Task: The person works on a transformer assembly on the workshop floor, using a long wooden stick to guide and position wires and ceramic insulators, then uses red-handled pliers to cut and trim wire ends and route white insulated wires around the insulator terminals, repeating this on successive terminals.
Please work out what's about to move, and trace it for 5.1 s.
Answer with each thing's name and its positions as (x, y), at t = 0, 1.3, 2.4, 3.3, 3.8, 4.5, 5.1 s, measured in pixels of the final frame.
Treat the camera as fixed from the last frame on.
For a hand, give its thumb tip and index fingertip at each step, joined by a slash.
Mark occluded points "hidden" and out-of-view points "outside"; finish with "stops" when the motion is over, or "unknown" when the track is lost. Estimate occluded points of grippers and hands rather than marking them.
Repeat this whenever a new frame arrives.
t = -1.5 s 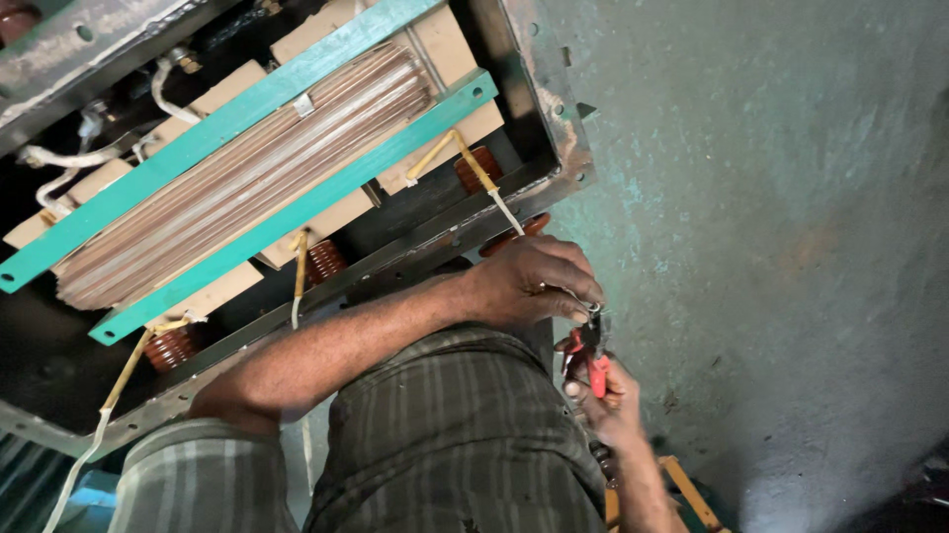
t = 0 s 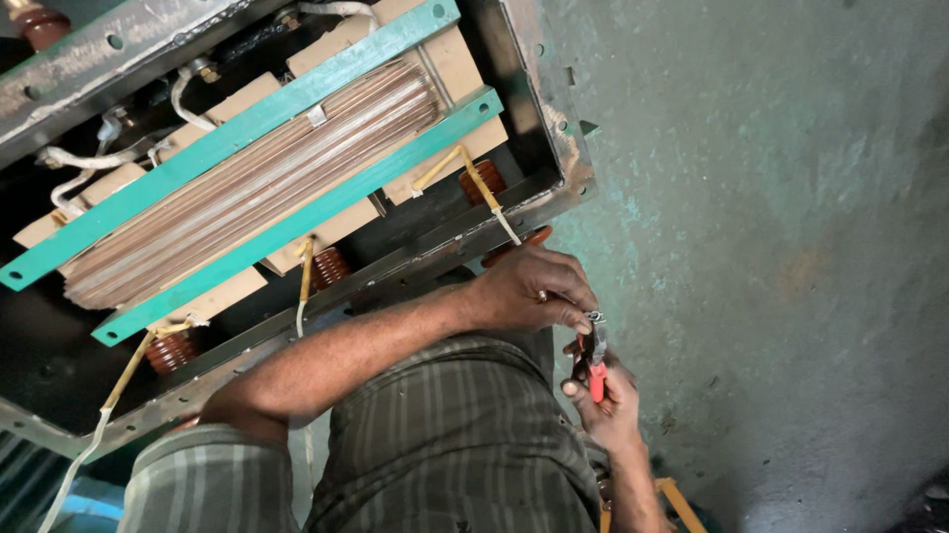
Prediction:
red-handled pliers: (593, 361) (590, 361) (588, 360) (605, 355) (604, 353) (627, 350) (653, 350)
white insulated lead wire: (506, 225) (509, 225) (506, 230) (511, 235) (514, 236) (515, 229) (505, 292)
left hand: (581, 331)/(588, 310) (573, 323)/(574, 311) (570, 336)/(582, 317) (563, 331)/(584, 332) (566, 335)/(583, 332) (577, 329)/(591, 312) (262, 428)/(265, 399)
right hand: (562, 386)/(576, 373) (573, 399)/(575, 381) (564, 368)/(583, 369) (593, 366)/(609, 370) (588, 361)/(606, 361) (620, 393)/(616, 385) (644, 373)/(637, 386)

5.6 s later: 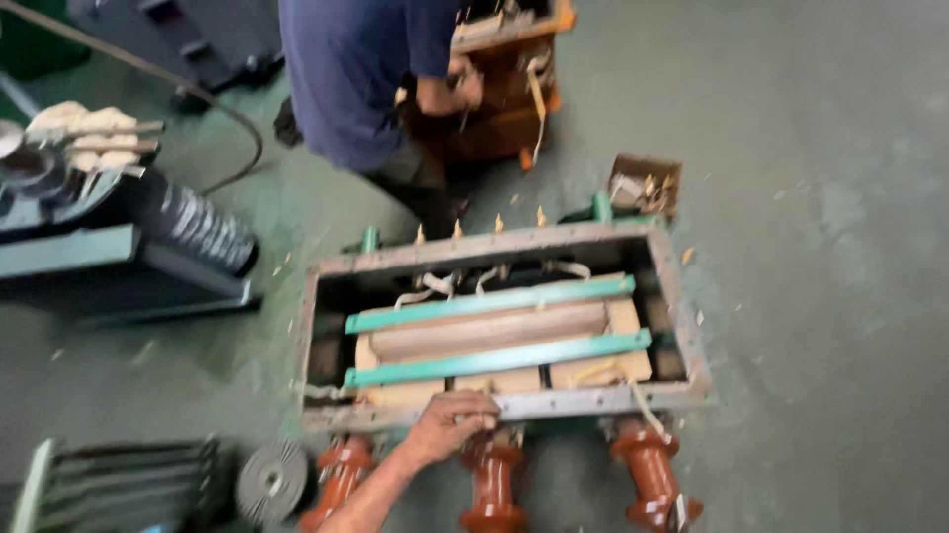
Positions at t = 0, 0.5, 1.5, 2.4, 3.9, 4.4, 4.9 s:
red-handled pliers: outside (585, 515) (551, 490) (538, 532) (534, 517) (565, 474) (579, 529)
white insulated lead wire: hidden hidden (501, 422) (493, 447) (490, 439) (485, 442) (494, 441)
left hand: (492, 425)/(497, 414) (549, 414)/(543, 405) (543, 456)/(556, 451) (524, 479)/(496, 450) (510, 468)/(480, 437) (480, 463)/(480, 461) (499, 472)/(519, 464)
right hand: (628, 477)/(632, 482) (560, 512)/(579, 506) (520, 507)/(541, 505) outside (497, 524)/(495, 514) (512, 476)/(515, 467) (534, 522)/(551, 516)

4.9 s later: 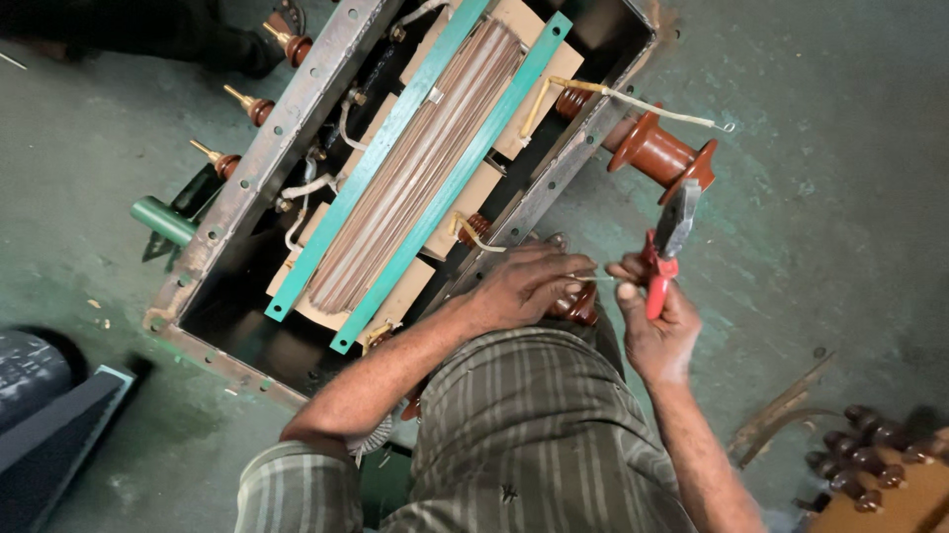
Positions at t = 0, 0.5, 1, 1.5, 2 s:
red-handled pliers: (666, 255) (650, 324) (625, 318) (624, 318) (640, 341)
left hand: (575, 287)/(586, 264) (595, 289)/(608, 276) (576, 295)/(583, 273) (578, 303)/(585, 273) (578, 312)/(594, 269)
right hand: (625, 286)/(631, 267) (626, 344)/(647, 333) (603, 340)/(627, 327) (603, 336)/(627, 325) (620, 373)/(633, 356)

